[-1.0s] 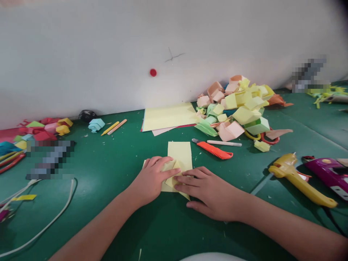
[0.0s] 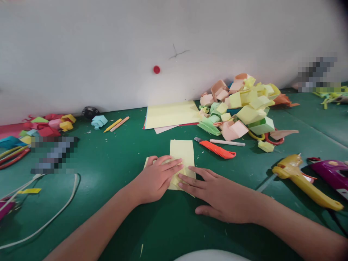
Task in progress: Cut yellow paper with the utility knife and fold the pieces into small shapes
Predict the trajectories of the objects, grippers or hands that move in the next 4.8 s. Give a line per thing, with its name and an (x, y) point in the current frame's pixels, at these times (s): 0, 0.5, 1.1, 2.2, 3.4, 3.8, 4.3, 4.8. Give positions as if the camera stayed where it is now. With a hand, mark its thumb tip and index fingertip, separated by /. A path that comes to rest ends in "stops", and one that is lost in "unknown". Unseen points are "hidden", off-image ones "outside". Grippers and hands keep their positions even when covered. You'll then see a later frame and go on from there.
small folded yellow paper: (179, 177) (179, 176) (181, 176) (181, 178) (185, 184) stops
left hand: (170, 177)/(185, 167) (174, 180)/(186, 170) (175, 178)/(185, 170) (173, 175)/(175, 173) (178, 182)/(179, 179) (178, 183)/(179, 182) (176, 183)/(179, 183) (175, 184)/(179, 182)
right hand: (196, 214)/(178, 186) (197, 224)/(178, 188) (197, 223)/(178, 188) (197, 190)/(185, 176) (202, 182)/(194, 187) (200, 185)/(193, 188) (199, 188)/(192, 189) (200, 188)/(194, 191)

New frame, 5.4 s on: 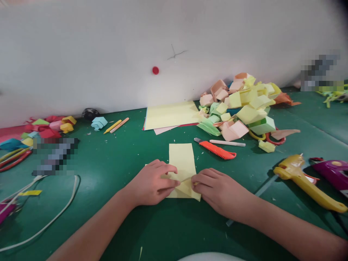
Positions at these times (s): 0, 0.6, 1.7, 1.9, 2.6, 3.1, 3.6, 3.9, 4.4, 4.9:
small folded yellow paper: (185, 186) (184, 185) (183, 185) (182, 186) (191, 187) (191, 184) (189, 182) stops
left hand: (173, 185)/(179, 186) (169, 183)/(177, 185) (170, 185)/(173, 188) (170, 185)/(173, 188) (170, 183)/(174, 187) (168, 188)/(175, 189) (177, 187)/(180, 178) (178, 186)/(184, 178) (182, 183)/(183, 181) (182, 186)/(183, 183)
right hand: (199, 190)/(193, 192) (200, 190)/(193, 192) (203, 199)/(192, 197) (199, 197)/(192, 198) (214, 180)/(213, 191) (221, 174)/(218, 185) (208, 170)/(200, 163) (204, 169)/(202, 170) (200, 181)/(195, 175) (201, 181)/(195, 177)

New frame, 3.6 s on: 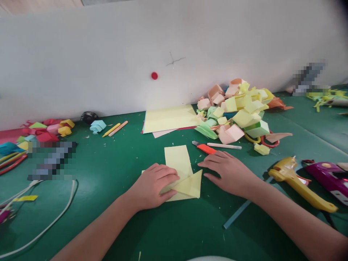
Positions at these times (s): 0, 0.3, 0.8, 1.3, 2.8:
left hand: (176, 190)/(179, 181) (177, 190)/(183, 181) (181, 186)/(182, 184) (180, 189)/(182, 186) (179, 193)/(181, 191)
right hand: (206, 173)/(198, 166) (203, 172)/(201, 173) (199, 184)/(194, 178) (200, 184)/(194, 180) (212, 185)/(208, 188)

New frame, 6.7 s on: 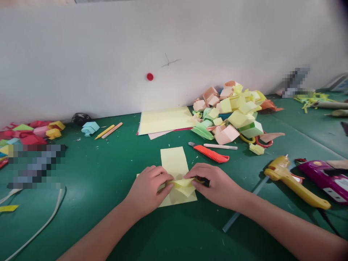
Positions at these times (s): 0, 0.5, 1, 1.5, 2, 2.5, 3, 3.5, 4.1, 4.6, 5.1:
small folded yellow paper: (184, 186) (187, 180) (184, 178) (183, 191) (182, 192) (185, 191) (184, 190) (182, 182) (183, 183) (181, 182) (179, 182)
left hand: (171, 182)/(173, 181) (175, 185)/(177, 175) (164, 176)/(168, 171) (167, 182)/(180, 182) (167, 190)/(179, 186) (173, 202)/(183, 194) (176, 199)/(182, 194) (172, 187)/(179, 179) (176, 192)/(179, 186) (176, 192)/(180, 190) (174, 199)/(182, 193)
right hand: (194, 181)/(185, 180) (193, 171)/(189, 168) (195, 179)/(188, 173) (204, 176)/(183, 183) (201, 185)/(187, 188) (200, 185)/(191, 188) (195, 193)/(192, 196) (192, 182)/(182, 174) (193, 181)/(182, 176) (191, 188)/(183, 188) (190, 188)/(184, 187)

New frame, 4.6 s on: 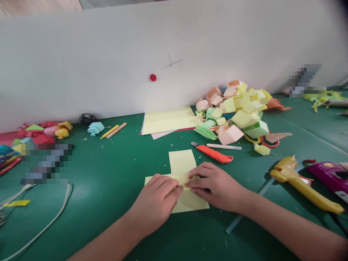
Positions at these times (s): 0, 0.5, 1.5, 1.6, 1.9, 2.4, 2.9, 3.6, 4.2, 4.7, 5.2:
small folded yellow paper: (183, 181) (181, 181) (182, 182) (182, 182) (182, 181) (182, 182) (183, 182) (185, 179) (180, 180) (183, 188) (184, 182)
left hand: (179, 191)/(183, 190) (177, 198)/(184, 192) (178, 192)/(183, 191) (178, 191)/(182, 190) (178, 190)/(182, 190) (178, 191)/(180, 195) (172, 197)/(173, 203) (173, 189)/(177, 186) (172, 182)/(176, 178) (167, 189)/(175, 194) (177, 189)/(177, 190)
right hand: (194, 187)/(186, 187) (193, 187)/(186, 186) (193, 187)/(186, 186) (193, 187)/(186, 186) (193, 188)/(186, 186) (195, 194)/(184, 191) (198, 194)/(189, 194) (201, 189)/(202, 191) (199, 194)/(180, 185) (199, 189)/(185, 186) (194, 189)/(195, 191)

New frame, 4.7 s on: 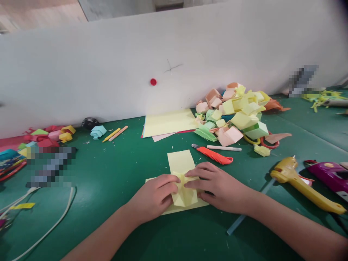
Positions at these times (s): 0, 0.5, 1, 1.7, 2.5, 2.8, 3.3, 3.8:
small folded yellow paper: (184, 190) (185, 184) (186, 181) (185, 180) stops
left hand: (169, 191)/(177, 195) (178, 190)/(178, 192) (177, 190)/(185, 189) (176, 194)/(187, 189) (174, 191)/(185, 185) (174, 190)/(184, 184) (179, 194)/(185, 185) (174, 192)/(185, 185)
right hand: (200, 190)/(186, 188) (195, 191)/(196, 193) (193, 179)/(193, 182) (194, 186)/(189, 182) (201, 180)/(187, 177) (201, 180)/(187, 177) (199, 179)/(187, 176) (197, 178)/(188, 176)

